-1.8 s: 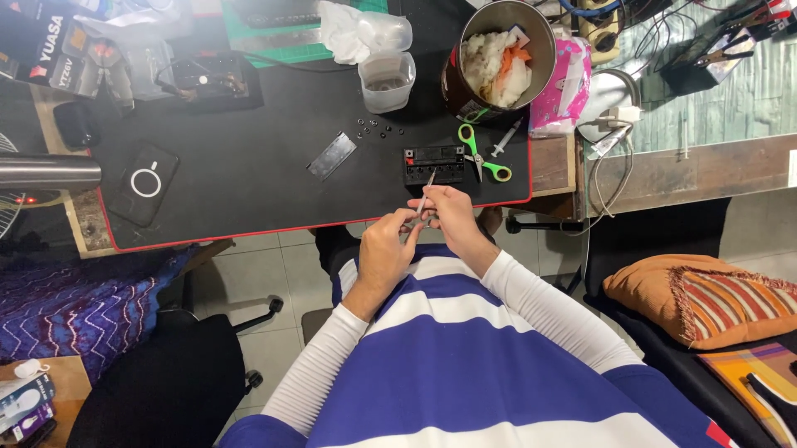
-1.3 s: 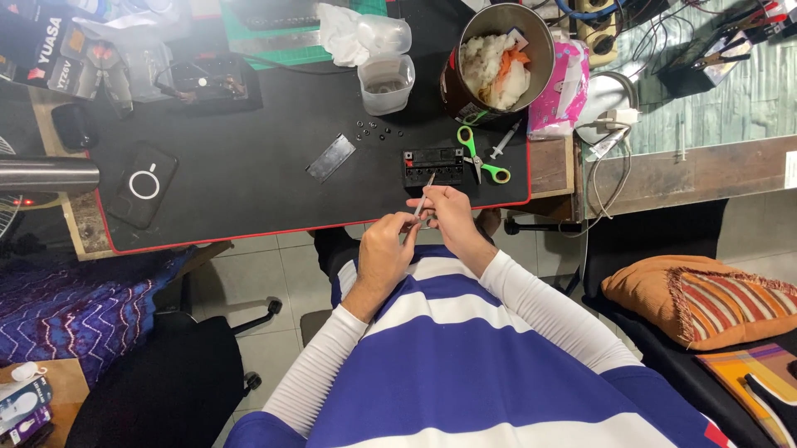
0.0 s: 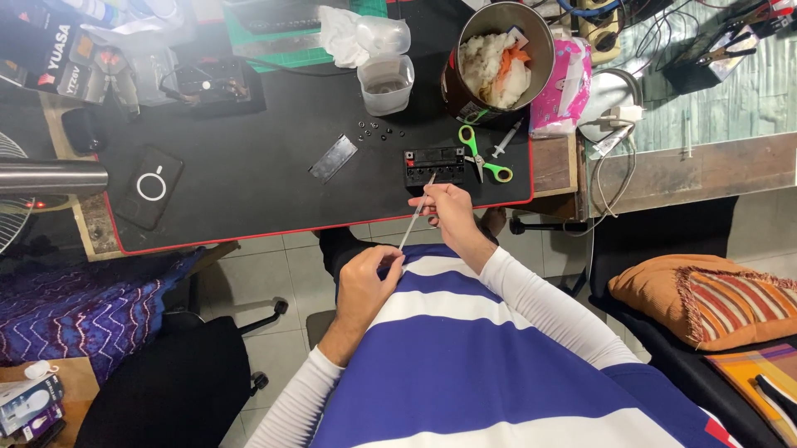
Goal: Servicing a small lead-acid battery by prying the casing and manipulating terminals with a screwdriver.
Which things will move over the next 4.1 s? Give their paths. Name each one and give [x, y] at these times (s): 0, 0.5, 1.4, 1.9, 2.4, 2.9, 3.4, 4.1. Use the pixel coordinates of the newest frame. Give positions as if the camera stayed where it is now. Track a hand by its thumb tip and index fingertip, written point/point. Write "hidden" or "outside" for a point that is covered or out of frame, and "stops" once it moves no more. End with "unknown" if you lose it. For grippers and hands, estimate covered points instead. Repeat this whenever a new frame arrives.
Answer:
thin clear syringe: [422, 203] [478, 142] [508, 119] [510, 125] [479, 180] [443, 199] [443, 201] [459, 202]
left hand: [400, 259]/[400, 256] [456, 200]/[463, 205] [500, 146]/[510, 145] [505, 153]/[515, 148] [471, 211]/[479, 212] [432, 231]/[436, 228] [437, 226]/[440, 223] [460, 231]/[463, 225]
right hand: [424, 187]/[424, 191] [482, 117]/[468, 115] [505, 102]/[494, 101] [503, 103]/[492, 105] [478, 167]/[464, 163] [442, 195]/[434, 196] [443, 190]/[435, 195] [458, 190]/[446, 199]

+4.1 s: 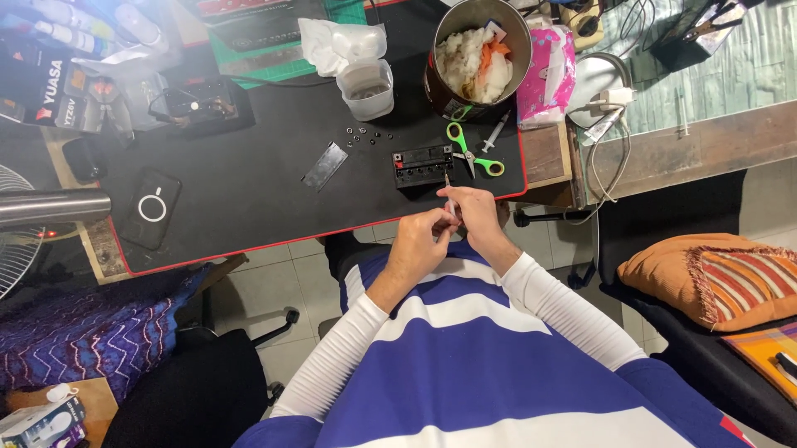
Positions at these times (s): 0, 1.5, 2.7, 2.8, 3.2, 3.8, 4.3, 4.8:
thin clear syringe: [450, 200] [449, 200] [481, 132] [476, 126] [483, 119] [425, 194] stops
left hand: [452, 229]/[454, 223] [453, 231]/[457, 226] [476, 185]/[482, 185] [471, 159]/[478, 156] [472, 152]/[478, 147] [413, 216]/[416, 210] stops
right hand: [449, 189]/[438, 198] [445, 187]/[438, 191] [482, 103]/[470, 108] [479, 101]/[468, 105] [478, 100]/[466, 103] [424, 179]/[419, 185] stops

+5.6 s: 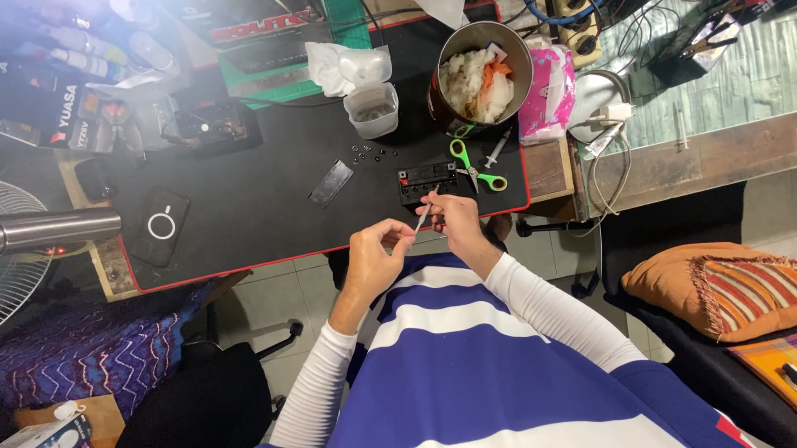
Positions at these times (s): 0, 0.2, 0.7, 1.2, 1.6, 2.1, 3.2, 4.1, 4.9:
thin clear syringe: [426, 212] [425, 213] [446, 197] [479, 150] [487, 143] [486, 150] [454, 209] [447, 203] [420, 188]
left hand: [412, 238]/[413, 233] [407, 248]/[408, 243] [421, 251]/[424, 250] [475, 169]/[480, 169] [484, 170]/[490, 168] [490, 178]/[495, 174] [454, 231]/[456, 228] [433, 236]/[428, 225] [398, 216]/[386, 207]
right hand: [429, 193]/[421, 198] [429, 193]/[422, 199] [450, 170]/[441, 173] [478, 127]/[470, 133] [487, 122]/[476, 129] [486, 130]/[476, 135] [451, 195]/[444, 204] [436, 200]/[434, 198] [413, 185]/[413, 189]

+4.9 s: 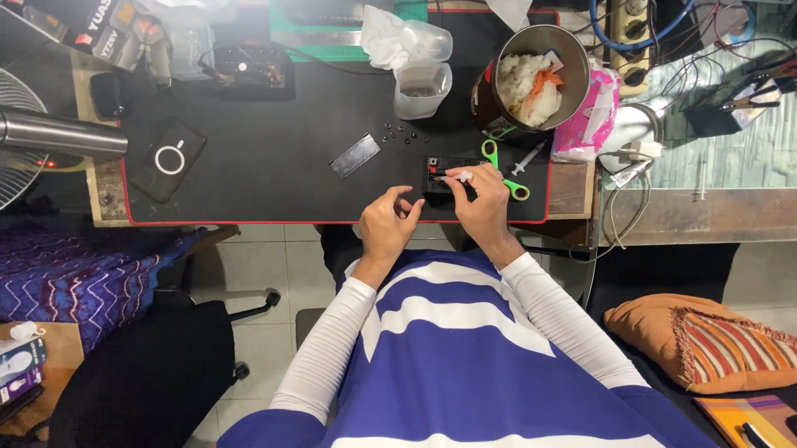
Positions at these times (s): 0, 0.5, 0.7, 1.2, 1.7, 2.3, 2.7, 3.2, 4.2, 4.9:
thin clear syringe: [455, 178] [440, 176] [437, 178] [436, 180] [437, 178] [435, 176] [434, 177] [440, 178] stops
left hand: [420, 203]/[411, 191] [434, 193]/[430, 178] [434, 187]/[433, 175] [435, 182]/[432, 177] [435, 180]/[433, 180] [435, 181]/[431, 179] [434, 177]/[433, 179] [434, 179]/[432, 173] stops
right hand: [448, 173]/[448, 178] [434, 179]/[436, 175] [431, 185]/[434, 167] [438, 180]/[436, 174] [445, 178]/[437, 181] [445, 177]/[439, 184] [445, 180]/[436, 182] [451, 177]/[442, 184] [448, 176]/[457, 205] [447, 176]/[459, 205]

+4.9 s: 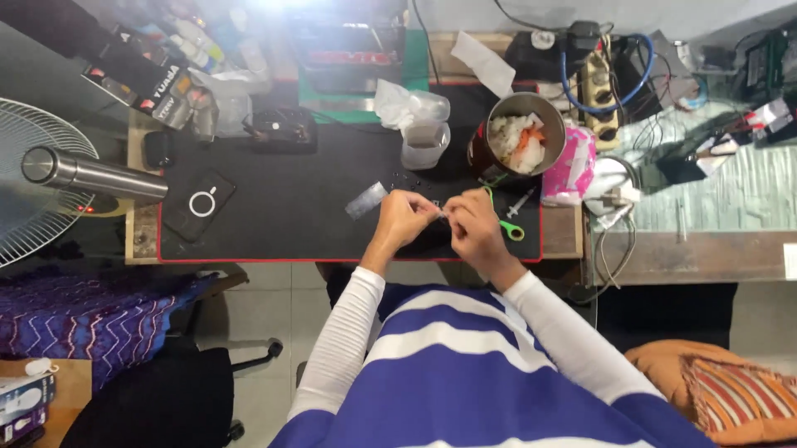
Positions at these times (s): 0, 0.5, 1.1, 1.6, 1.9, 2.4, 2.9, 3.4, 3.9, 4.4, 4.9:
right hand: [448, 209]/[458, 233] [446, 208]/[460, 234] [449, 211]/[458, 235] [443, 209]/[457, 233] [441, 212]/[453, 233] [441, 214]/[445, 214] stops

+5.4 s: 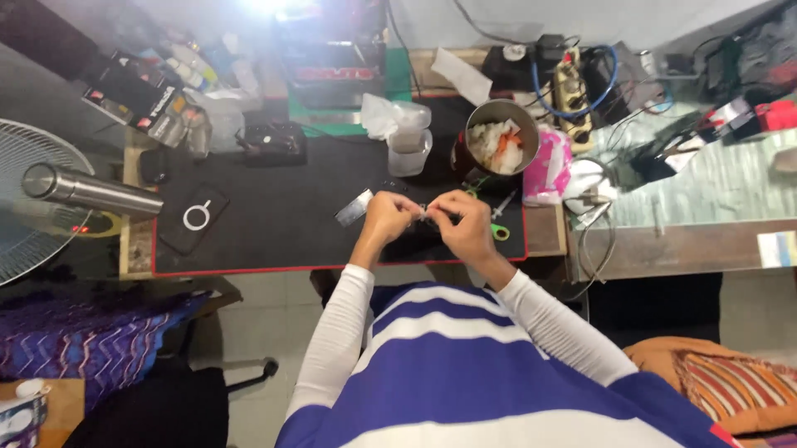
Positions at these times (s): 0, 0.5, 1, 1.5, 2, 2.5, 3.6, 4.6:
thin clear syringe: [423, 214] [430, 212] [444, 212] [517, 186] [516, 174] [512, 181] [508, 188] [514, 191]
left hand: [421, 213]/[423, 210] [423, 213]/[424, 209] [441, 213]/[439, 210] [511, 190]/[509, 189] [512, 185]/[513, 184] [507, 187]/[505, 187] [507, 204]/[520, 200] [521, 209]/[533, 203]
right hand: [432, 208]/[434, 207] [471, 178]/[467, 174] [460, 227]/[458, 199] [506, 206]/[511, 183] [514, 187]/[516, 180] [524, 168]/[508, 177] [511, 171]/[509, 179] [511, 170]/[504, 174]

